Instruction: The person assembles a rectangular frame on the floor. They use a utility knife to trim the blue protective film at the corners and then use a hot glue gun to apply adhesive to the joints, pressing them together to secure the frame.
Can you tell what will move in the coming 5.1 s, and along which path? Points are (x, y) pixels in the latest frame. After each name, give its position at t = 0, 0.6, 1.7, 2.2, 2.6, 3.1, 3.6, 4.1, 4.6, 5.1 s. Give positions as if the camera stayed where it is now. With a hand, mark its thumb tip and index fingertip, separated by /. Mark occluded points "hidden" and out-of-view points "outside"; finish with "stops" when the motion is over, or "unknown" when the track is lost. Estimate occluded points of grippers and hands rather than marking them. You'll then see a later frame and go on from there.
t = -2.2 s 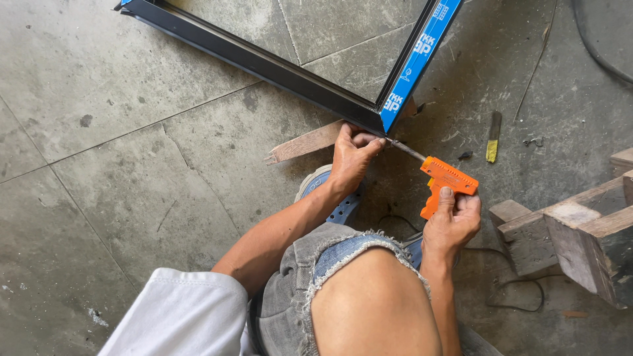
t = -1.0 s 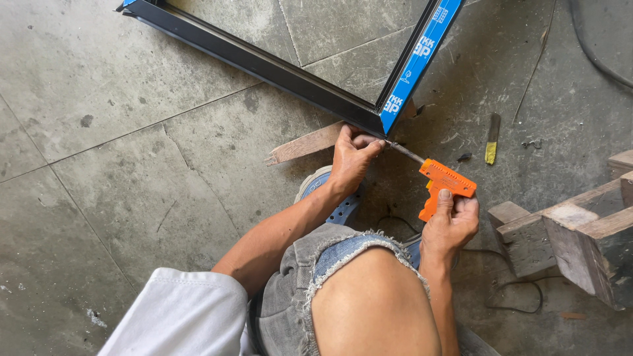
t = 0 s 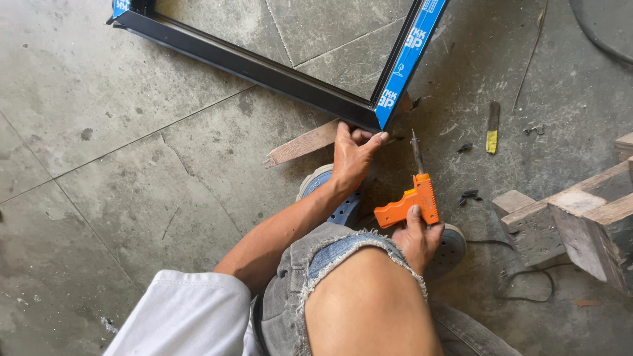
orange glue gun: (417, 203) (398, 202) (400, 199) (400, 199) (400, 199) (400, 200) (400, 200) (424, 207) stops
left hand: (385, 134)/(363, 122) (370, 142)/(362, 121) (378, 137)/(363, 121) (375, 137)/(363, 122) (372, 139)/(364, 122) (371, 140)/(363, 122) (372, 140)/(364, 123) (380, 136)/(361, 122) (382, 135)/(361, 122) (348, 134)/(341, 124)
right hand: (414, 204)/(432, 205) (394, 204)/(415, 203) (396, 200)/(419, 202) (395, 200)/(419, 202) (396, 200)/(419, 202) (396, 200)/(419, 202) (395, 201)/(418, 203) (419, 209)/(443, 214) stops

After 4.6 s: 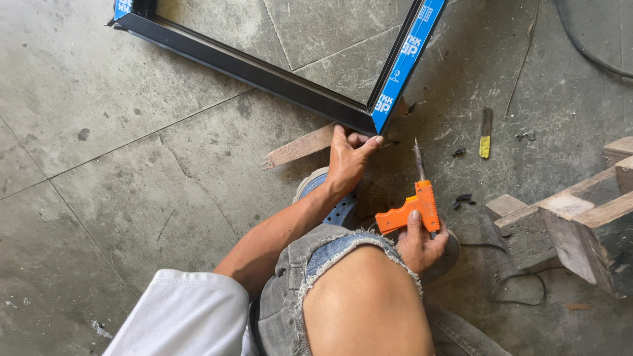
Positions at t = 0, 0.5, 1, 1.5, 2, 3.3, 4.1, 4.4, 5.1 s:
orange glue gun: (418, 208) (420, 208) (417, 204) (433, 200) (389, 177) (386, 176) (382, 173) stops
left hand: (378, 139)/(358, 126) (345, 138)/(338, 128) (381, 149)/(377, 148) (384, 152)/(376, 161) (350, 118)/(353, 130) stops
right hand: (412, 210)/(435, 215) (414, 209)/(436, 215) (414, 204)/(433, 210) (429, 201)/(453, 203) (379, 184)/(406, 169) (376, 184)/(400, 168) (373, 181)/(396, 164) stops

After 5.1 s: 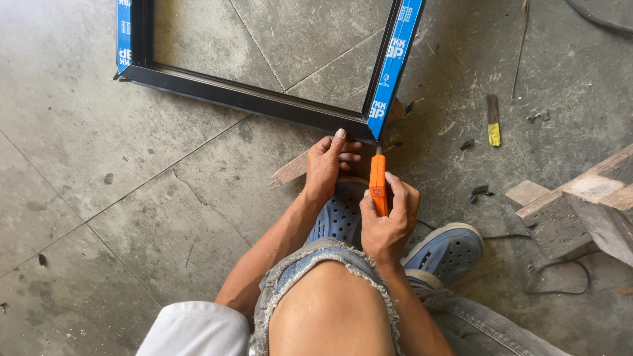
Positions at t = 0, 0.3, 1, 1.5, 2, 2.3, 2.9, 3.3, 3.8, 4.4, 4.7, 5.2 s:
black rectangular frame with blue film: (262, 103) (262, 102) (262, 103) (259, 105) (259, 105) (259, 105) (265, 108) (292, 131) (340, 87) (243, 125) (247, 115) (254, 116)
orange glue gun: (378, 182) (378, 182) (410, 181) (428, 190) (459, 183) (449, 168) stops
pointed wooden stick: (292, 169) (292, 169) (292, 169) (292, 169) (292, 169) (292, 169) (292, 169) (292, 169) (292, 169) (328, 122) (337, 116) (385, 68)
left hand: (343, 129)/(349, 142) (343, 130)/(349, 142) (380, 145)/(360, 139) (383, 162)/(365, 146) (389, 183)/(386, 190) (240, 101)/(243, 103) (152, 37)/(126, 35) (165, 119)/(159, 136) (234, 166)/(241, 171) (300, 136)/(302, 151) (310, 129)/(310, 146) (305, 124)/(305, 140)
right hand: (370, 191)/(389, 172) (370, 190)/(389, 172) (400, 190)/(428, 174) (415, 194)/(446, 185) (460, 181)/(468, 179) (416, 158)/(442, 153) (386, 84)/(406, 72) (422, 38)/(436, 23) outside (383, 109)/(394, 92) (397, 96)/(396, 87) (430, 77)/(422, 61)

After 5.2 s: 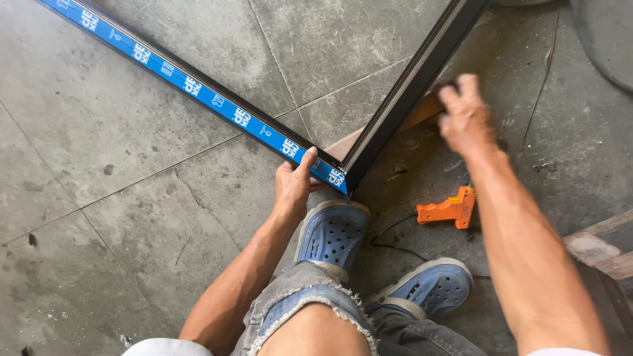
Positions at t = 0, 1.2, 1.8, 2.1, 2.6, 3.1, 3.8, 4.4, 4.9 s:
black rectangular frame with blue film: (267, 133) (281, 141) (232, 115) (232, 120) (237, 124) (236, 122) (229, 118) (228, 117) (224, 114)
pointed wooden stick: (408, 117) (363, 141) (400, 181) (406, 199) stops
left hand: (317, 148)/(315, 162) (284, 170)/(283, 119) (283, 161)/(288, 130) (295, 176)/(297, 134) (370, 201)/(362, 167) (368, 203)/(362, 168) (364, 198)/(362, 167) stops
right hand: (447, 116)/(441, 99) (430, 131)/(444, 98) (433, 176)/(427, 165) (423, 187)/(421, 165) (378, 205)/(376, 199) (374, 198)/(373, 198) (373, 203)/(369, 204) (381, 192)/(375, 196) (398, 155)/(396, 155)

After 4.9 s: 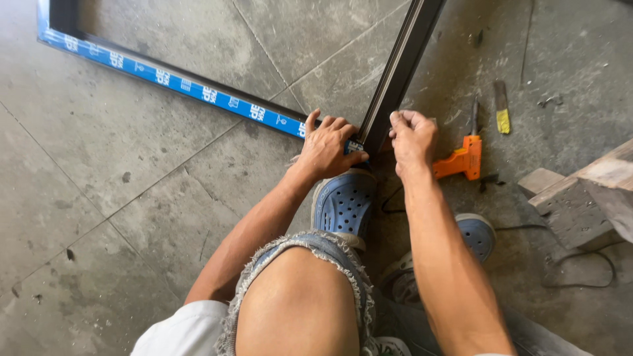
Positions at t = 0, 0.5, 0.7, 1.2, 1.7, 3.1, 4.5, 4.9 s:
black rectangular frame with blue film: (218, 97) (212, 97) (208, 95) (215, 93) (232, 57) (213, 142) (220, 149) (218, 150)
knife blade with yellow grip: (501, 108) (501, 108) (501, 108) (501, 108) (501, 108) (486, 86) (393, 153) (399, 166)
pointed wooden stick: (387, 142) (387, 142) (387, 142) (407, 122) (407, 144) stops
left hand: (367, 159)/(356, 134) (366, 163)/(357, 133) (363, 169)/(357, 132) (365, 164)/(361, 127) (202, 56)/(194, 61) (191, 145)/(206, 162) (372, 153)/(361, 135) (374, 153)/(360, 136)
right hand: (392, 113)/(391, 114) (369, 169)/(367, 168) (399, 170)/(403, 159) (422, 129)/(434, 115) (438, 142)/(448, 135) (502, 90)/(515, 77) (383, 155)/(388, 158) (405, 169)/(400, 169)

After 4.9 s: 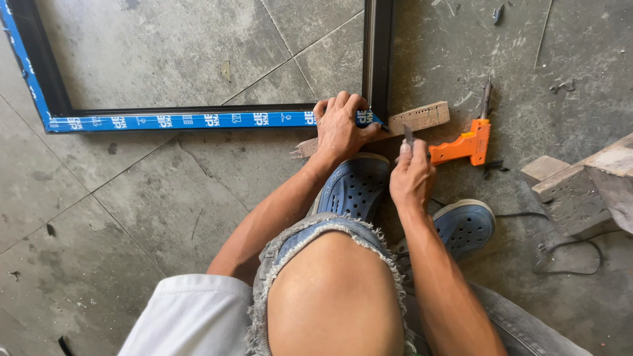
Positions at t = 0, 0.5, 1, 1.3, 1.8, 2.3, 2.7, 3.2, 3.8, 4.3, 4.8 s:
black rectangular frame with blue film: (213, 119) (211, 118) (210, 119) (211, 120) (211, 119) (211, 119) (210, 120) (209, 120) (208, 118) (215, 119) (235, 139)
knife blade with yellow grip: (408, 139) (399, 133) (385, 135) (398, 137) (391, 143) (385, 141) (383, 138) (383, 142) (399, 130) (461, 183) (444, 195)
left hand: (378, 130)/(364, 111) (377, 133)/(364, 110) (375, 130)/(366, 109) (377, 131)/(364, 113) (378, 134)/(365, 111) (378, 133)/(365, 112) (377, 134)/(364, 112) (377, 134)/(364, 112) (372, 136)/(364, 112) (358, 135)/(355, 114) (385, 154)/(383, 133)
right hand: (409, 147)/(403, 147) (389, 138)/(399, 139) (376, 139)/(384, 145) (392, 141)/(394, 146) (397, 152)/(397, 161) (383, 149)/(387, 157) (381, 147)/(385, 155) (382, 153)/(385, 161) (390, 138)/(396, 137) (454, 183)/(471, 185) (397, 152)/(398, 150)

